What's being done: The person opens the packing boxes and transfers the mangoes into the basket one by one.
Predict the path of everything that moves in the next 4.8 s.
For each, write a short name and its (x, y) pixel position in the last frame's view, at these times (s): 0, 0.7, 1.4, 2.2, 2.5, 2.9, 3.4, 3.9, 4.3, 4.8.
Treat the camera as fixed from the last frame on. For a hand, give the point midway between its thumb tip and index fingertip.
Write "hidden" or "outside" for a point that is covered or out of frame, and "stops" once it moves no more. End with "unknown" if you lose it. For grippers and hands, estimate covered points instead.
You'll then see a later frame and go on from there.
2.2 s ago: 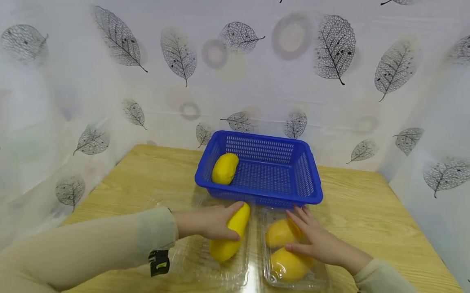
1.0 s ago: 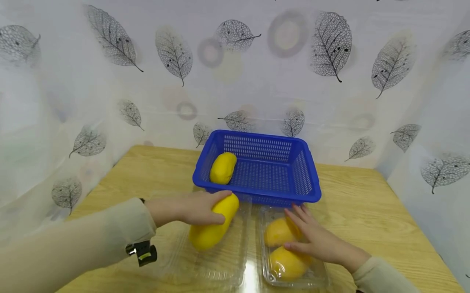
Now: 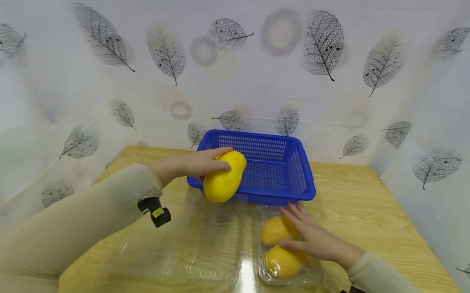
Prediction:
yellow mango: (225, 177) (236, 161) (234, 161) (239, 168) (238, 171) stops
left hand: (232, 158) (243, 145) (243, 148) (249, 159) (249, 162) (248, 164) (247, 164) (242, 168) (242, 165) (241, 160)

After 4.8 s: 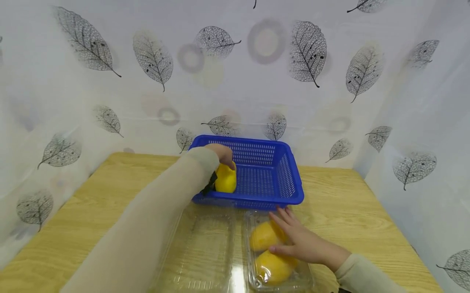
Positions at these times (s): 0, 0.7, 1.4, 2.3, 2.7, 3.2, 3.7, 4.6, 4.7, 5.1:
clear plastic clamshell box: (185, 249) (185, 249) (171, 246) (153, 240) stops
left hand: (230, 165) (260, 171) (238, 253) (227, 242) (225, 237) (240, 253) (239, 250) (236, 268) (237, 274) (238, 277)

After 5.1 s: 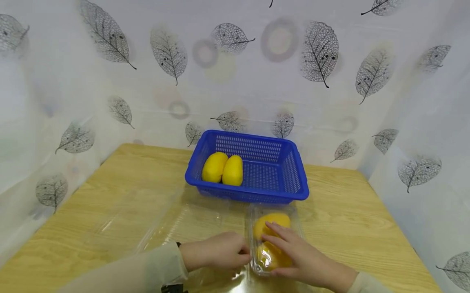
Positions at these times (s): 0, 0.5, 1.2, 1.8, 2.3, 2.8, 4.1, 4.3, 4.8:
left hand: (245, 266) (252, 259) (257, 259) (258, 260) (258, 259) (256, 260) (250, 240) (246, 218) (254, 214)
right hand: (265, 255) (266, 251) (261, 261) (257, 264) (259, 261) (259, 266) (259, 265) (260, 273) (262, 215)

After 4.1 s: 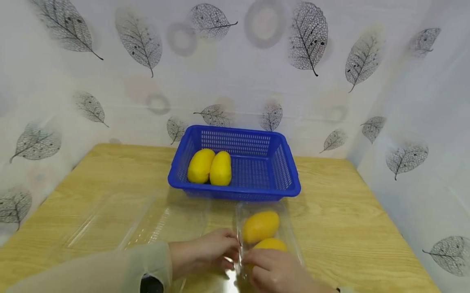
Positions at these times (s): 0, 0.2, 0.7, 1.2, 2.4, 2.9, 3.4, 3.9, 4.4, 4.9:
clear plastic clamshell box: (269, 240) (268, 242) (275, 245) (276, 244) (275, 247) (273, 246) (272, 246) (272, 247) (277, 247) (285, 244)
left hand: (241, 244) (236, 219) (245, 215) (248, 214) (246, 213) (245, 212) (245, 212) (246, 213) (245, 216) (240, 214)
right hand: (252, 274) (254, 283) (253, 219) (246, 211) (247, 213) (247, 212) (246, 212) (250, 210) (265, 201) (306, 188)

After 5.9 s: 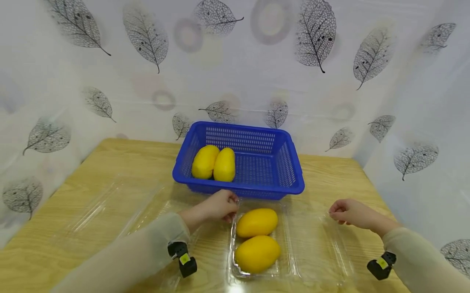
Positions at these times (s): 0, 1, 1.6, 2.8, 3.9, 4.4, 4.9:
left hand: (239, 207) (239, 206) (240, 204) (190, 166) (191, 166) unknown
right hand: (330, 216) (315, 213) (272, 245) (254, 256) (258, 252) stops

